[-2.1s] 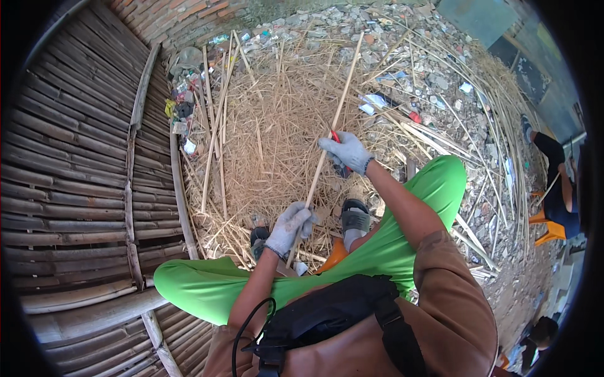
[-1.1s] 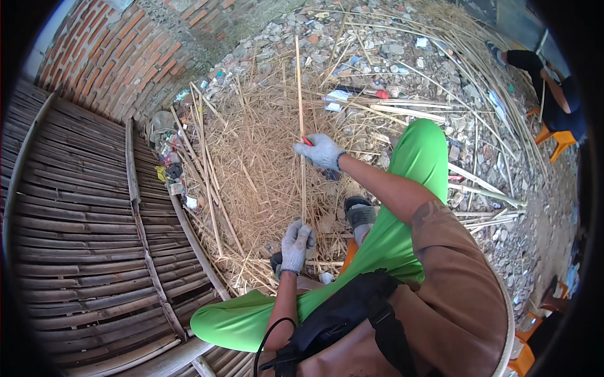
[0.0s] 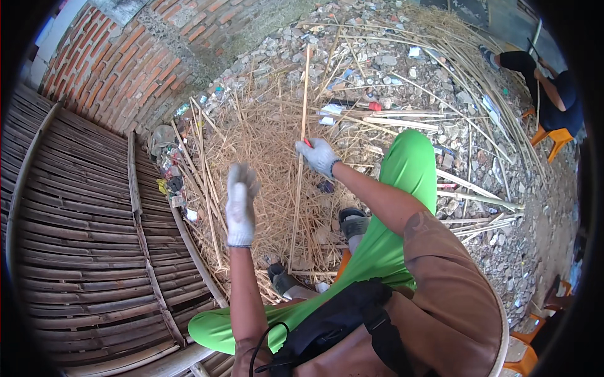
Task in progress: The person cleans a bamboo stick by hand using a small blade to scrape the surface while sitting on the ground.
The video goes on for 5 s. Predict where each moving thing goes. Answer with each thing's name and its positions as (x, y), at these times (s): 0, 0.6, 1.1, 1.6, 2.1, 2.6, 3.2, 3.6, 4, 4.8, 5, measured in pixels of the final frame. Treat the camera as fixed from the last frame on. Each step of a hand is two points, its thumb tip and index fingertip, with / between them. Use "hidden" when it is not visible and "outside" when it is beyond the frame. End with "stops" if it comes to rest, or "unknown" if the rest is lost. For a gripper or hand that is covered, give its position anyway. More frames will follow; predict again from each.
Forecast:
thin bamboo stick: (301, 156) (302, 172) (294, 176) (303, 163) (299, 164) (303, 161) (294, 175) (294, 165) (296, 164) stops
left hand: (243, 188)/(239, 167) (303, 248)/(309, 246) (291, 249)/(310, 245) (306, 244)/(305, 240) (300, 244)/(297, 238) (304, 245)/(304, 240) (292, 247)/(309, 246) (303, 244)/(313, 245) (303, 244)/(312, 243) (299, 249)/(314, 243) (306, 248)/(312, 242)
right hand: (294, 145)/(301, 157) (291, 160)/(301, 168) (289, 157)/(296, 168) (293, 154)/(304, 160) (290, 156)/(299, 166) (291, 159)/(301, 168) (289, 155)/(295, 166) (285, 157)/(299, 167) (287, 156)/(296, 165) (292, 144)/(299, 155) (291, 147)/(300, 157)

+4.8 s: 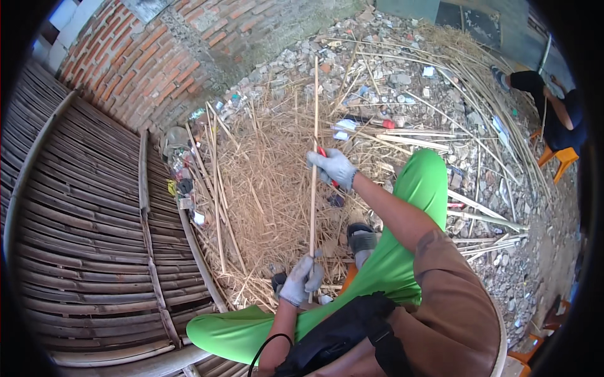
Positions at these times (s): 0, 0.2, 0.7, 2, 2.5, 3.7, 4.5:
thin bamboo stick: (314, 174) (315, 175) (308, 188) (278, 207) (263, 212) (256, 223) (318, 180)
red utility knife: (323, 154) (322, 154) (311, 178) (307, 199) (309, 196) (313, 193) (324, 170)
left hand: (307, 258)/(322, 253) (314, 258)/(320, 252) (316, 258)/(320, 255) (293, 253)/(295, 248) (283, 252)/(283, 246) (276, 257)/(276, 254) (312, 254)/(314, 248)
right hand: (308, 155)/(314, 166) (307, 158)/(314, 168) (300, 183)/(311, 190) (301, 208)/(303, 209) (302, 206)/(304, 207) (305, 203)/(309, 206) (309, 173)/(315, 181)

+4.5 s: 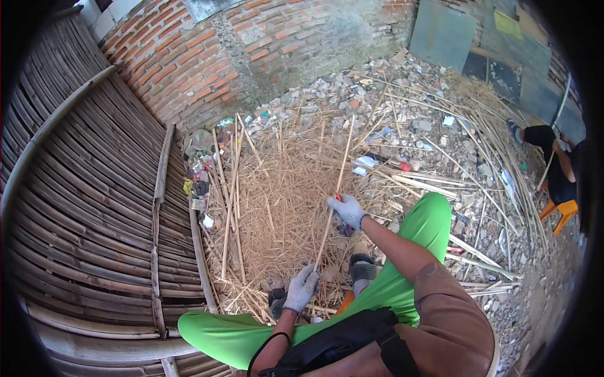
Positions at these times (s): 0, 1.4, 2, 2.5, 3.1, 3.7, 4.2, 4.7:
thin bamboo stick: (333, 207) (312, 213) (278, 208) (281, 238) (218, 215) (253, 238) (254, 245) (237, 243)
red utility knife: (340, 199) (319, 234) (289, 222) (289, 249) (289, 281) (296, 280) (308, 255) (297, 259)
left hand: (315, 275)/(317, 270) (323, 275)/(329, 271) (293, 265)/(300, 265) (285, 263)/(295, 259) (215, 212)/(220, 208) (260, 248)/(266, 246) (262, 240)/(264, 242) (233, 227)/(239, 225)
right hand: (326, 199)/(329, 208) (311, 233)/(317, 237) (284, 223)/(290, 228) (283, 251)/(288, 253) (281, 284)/(281, 274) (287, 283)/(295, 282) (301, 257)/(307, 262) (289, 258)/(296, 266)

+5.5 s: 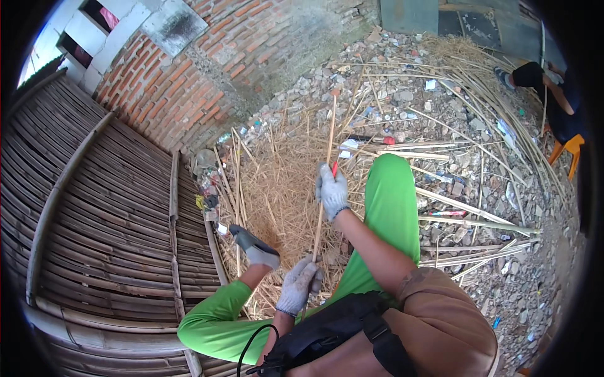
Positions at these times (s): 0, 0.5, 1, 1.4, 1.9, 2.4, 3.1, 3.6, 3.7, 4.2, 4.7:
thin bamboo stick: (324, 193) (335, 192) (323, 213) (307, 217) (301, 196) (262, 216) (291, 201) (298, 197) (298, 196) (298, 210) (294, 211)
red utility knife: (335, 171) (346, 174) (332, 195) (316, 199) (317, 164) (266, 211) (300, 203) (304, 182) (303, 181) (306, 209) (306, 174)
left hand: (313, 265)/(319, 259) (320, 268)/(328, 261) (318, 261)/(327, 257) (307, 253)/(317, 253) (301, 283)/(315, 280) (282, 285)/(294, 279) (292, 244)/(301, 242) (298, 243)/(306, 245) (297, 242)/(306, 243) (294, 243)/(303, 243) (284, 275)/(288, 273)
right hand: (322, 166)/(318, 170) (334, 166)/(333, 176) (321, 192)/(319, 197) (304, 200)/(302, 202) (299, 163)/(296, 163) (251, 213)/(258, 216) (283, 210)/(291, 219) (290, 185)/(292, 194) (289, 185)/(291, 194) (290, 213)/(299, 223) (292, 173)/(294, 182)

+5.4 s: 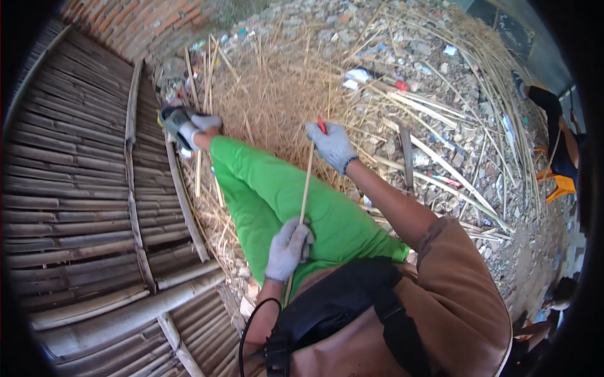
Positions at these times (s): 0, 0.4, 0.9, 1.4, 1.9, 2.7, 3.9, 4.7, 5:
thin bamboo stick: (302, 217) (283, 215) (279, 206) (276, 208) (272, 248) (271, 202) (269, 243) (267, 225) (268, 201)
red utility knife: (322, 126) (295, 110) (295, 168) (290, 171) (290, 168) (288, 154) (291, 142) (286, 168) (279, 173)
left hand: (301, 228)/(307, 227) (281, 256)/(287, 253) (280, 226)/(287, 236) (276, 225)/(283, 231) (268, 289)/(272, 291) (269, 213)/(273, 214) (265, 276)/(266, 275) (266, 242)/(269, 245) (267, 203)/(269, 208)
right hand: (308, 121)/(313, 137) (285, 110)/(296, 121) (289, 171)/(302, 168) (280, 177)/(300, 174) (281, 173)/(299, 171) (281, 158)/(296, 157) (282, 152)/(296, 153) (278, 176)/(296, 173) (271, 177)/(294, 174)

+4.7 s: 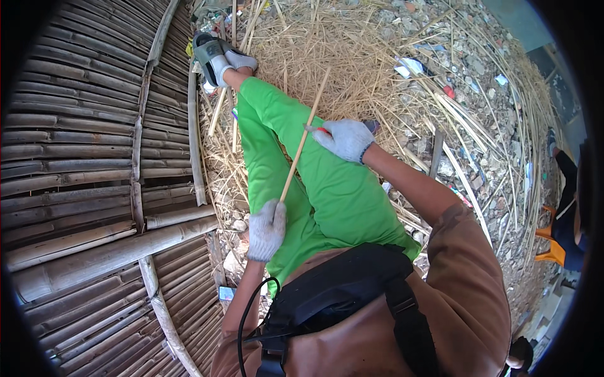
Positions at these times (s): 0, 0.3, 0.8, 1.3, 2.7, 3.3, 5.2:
thin bamboo stick: (287, 185) (295, 159) (284, 184) (273, 217) (275, 194) (273, 205) (284, 179)
red utility knife: (323, 131) (315, 133) (319, 132) (320, 127) (322, 131) (336, 107) (321, 130)
left hand: (281, 203)/(282, 206) (294, 162)/(293, 168) (279, 196)/(277, 201) (258, 256)/(258, 259) (265, 213)/(267, 218) (257, 238)/(260, 244) (263, 223)/(260, 220)
right hand: (314, 137)/(331, 139) (306, 135)/(329, 140) (311, 138)/(328, 141) (310, 131)/(328, 134) (314, 136)/(331, 140) (327, 110)/(340, 117) (313, 130)/(334, 140)

